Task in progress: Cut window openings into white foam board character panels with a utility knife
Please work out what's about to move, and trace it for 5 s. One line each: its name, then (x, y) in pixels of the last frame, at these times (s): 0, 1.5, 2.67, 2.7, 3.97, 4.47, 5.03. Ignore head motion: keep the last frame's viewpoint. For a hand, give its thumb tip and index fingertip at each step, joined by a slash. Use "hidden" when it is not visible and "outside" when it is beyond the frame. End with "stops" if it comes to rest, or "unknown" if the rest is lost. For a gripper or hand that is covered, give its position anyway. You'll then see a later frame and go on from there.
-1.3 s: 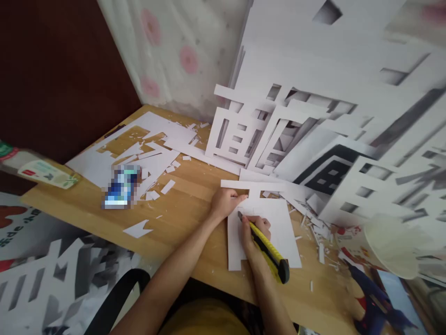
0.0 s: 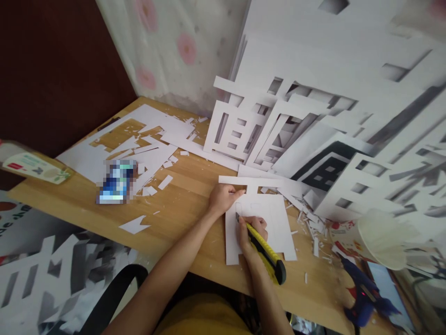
yellow and black utility knife: (263, 248) (265, 259) (268, 274) (268, 275) (272, 280) (283, 244) (275, 234)
partly cut white foam board character panel with traced outlines: (258, 219) (258, 219) (258, 219) (258, 219) (258, 219) (256, 210) (254, 207)
left hand: (244, 190)/(234, 200) (245, 191)/(235, 199) (245, 192)/(233, 200) (245, 192)/(233, 200) (245, 191)/(232, 199) (244, 192)/(239, 190) (243, 188)/(233, 185)
right hand: (241, 219)/(240, 227) (242, 228)/(241, 237) (241, 240)/(242, 249) (242, 240)/(242, 249) (243, 244)/(244, 255) (252, 224)/(251, 235) (245, 214)/(245, 228)

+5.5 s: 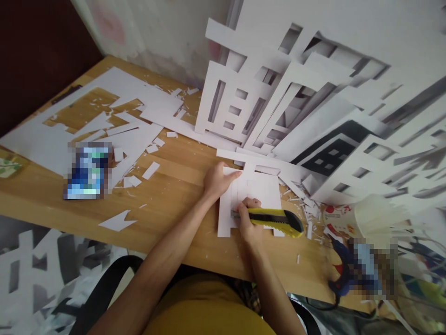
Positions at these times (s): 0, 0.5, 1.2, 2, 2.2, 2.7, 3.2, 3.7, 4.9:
yellow and black utility knife: (270, 219) (293, 244) (341, 295) (296, 239) (290, 232) (273, 219) (269, 221) (268, 214) (266, 219)
left hand: (241, 172)/(229, 171) (241, 174)/(229, 171) (240, 180)/(231, 172) (235, 178)/(224, 170) (235, 177)/(224, 169) (230, 180)/(224, 170) (238, 178)/(230, 174) (232, 170)/(227, 169) (235, 167)/(229, 174)

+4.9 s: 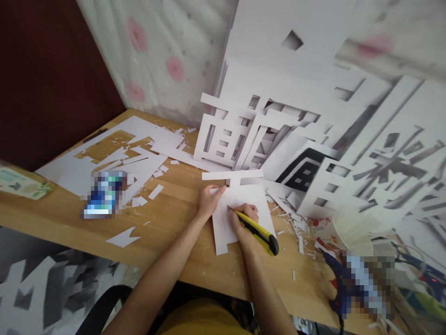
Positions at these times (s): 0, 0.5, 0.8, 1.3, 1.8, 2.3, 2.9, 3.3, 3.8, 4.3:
yellow and black utility knife: (255, 230) (260, 244) (263, 251) (265, 247) (266, 249) (266, 249) (270, 254) (271, 254) (272, 240) (259, 222)
left hand: (226, 185)/(221, 192) (225, 185)/(221, 191) (224, 185)/(220, 191) (224, 186)/(221, 191) (230, 198)/(224, 190) stops
right hand: (233, 211)/(234, 213) (234, 223)/(236, 227) (235, 228)/(237, 231) (237, 231)/(238, 234) (236, 229)/(240, 235) (236, 228)/(240, 233) (240, 229)/(243, 236) (242, 229)/(244, 232) (248, 227)/(246, 228) (234, 218)/(239, 227)

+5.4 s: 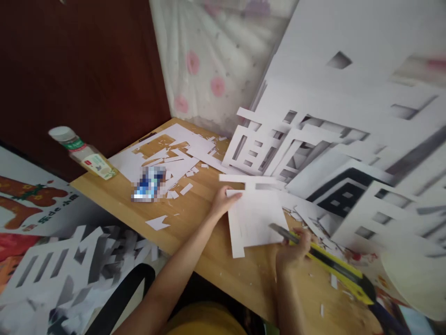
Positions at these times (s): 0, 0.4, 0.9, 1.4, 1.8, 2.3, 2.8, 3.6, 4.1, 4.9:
yellow and black utility knife: (326, 262) (325, 295) (314, 303) (314, 311) (308, 315) (288, 301) (284, 292) (280, 293) (278, 300) (299, 322)
partly cut white foam board character panel with traced outlines: (256, 214) (221, 214) (226, 227) (225, 230) (223, 233) (220, 218) (221, 216) (222, 219) (220, 218) (225, 229)
left hand: (241, 195)/(235, 194) (197, 216)/(190, 218) (221, 250)/(203, 232) (221, 269)/(204, 233) (242, 220)/(247, 215) (258, 232)/(251, 234) (260, 229)/(252, 233) (259, 226)/(250, 229) (260, 225)/(250, 227) (246, 226)/(252, 223)
right hand: (304, 232)/(294, 233) (303, 251)/(300, 256) (290, 253)/(292, 256) (286, 256)/(291, 260) (278, 254)/(286, 262) (262, 251)/(266, 257) (265, 256)/(266, 265) (256, 248)/(255, 252) (257, 251)/(256, 256) (283, 269)/(277, 270)

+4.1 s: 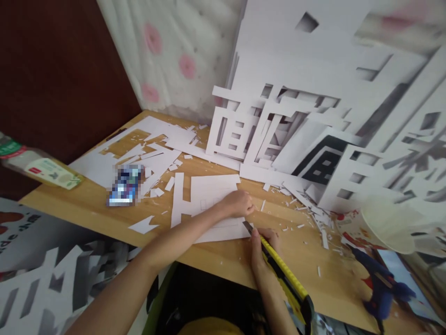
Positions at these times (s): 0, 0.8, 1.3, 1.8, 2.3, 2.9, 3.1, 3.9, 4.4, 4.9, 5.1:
yellow and black utility knife: (282, 274) (303, 290) (312, 275) (289, 251) (288, 254) (291, 253) (288, 250) (300, 248) (287, 241) (284, 239) (283, 239)
partly cut white foam board character panel with traced outlines: (211, 207) (218, 216) (218, 218) (219, 213) stops
left hand: (253, 207)/(245, 211) (240, 211)/(246, 207) (252, 196)/(250, 204) (255, 196)/(250, 201) (256, 196)/(248, 202) (255, 207)/(246, 208) (254, 206)/(246, 208) (253, 203)/(246, 207) (248, 198)/(252, 204) stops
right hand: (254, 232)/(254, 237) (282, 243)/(276, 245) (278, 231)/(274, 235) (258, 219)/(257, 223) (256, 222)/(257, 224) (258, 223)/(259, 225) (258, 223)/(260, 225) (265, 220)/(269, 230) (256, 216)/(257, 221) (252, 217)/(253, 219) (251, 217)/(253, 218)

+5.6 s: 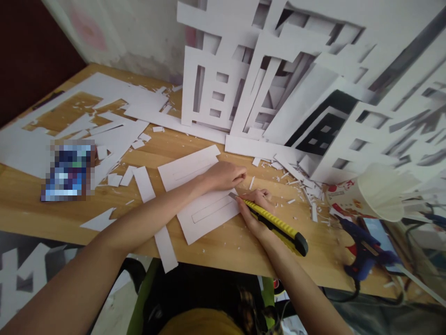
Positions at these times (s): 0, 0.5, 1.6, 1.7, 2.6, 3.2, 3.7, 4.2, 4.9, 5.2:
left hand: (241, 178)/(241, 181) (241, 176)/(242, 179) (243, 175)/(241, 180) (243, 175)/(241, 179) (241, 174)/(241, 176) stops

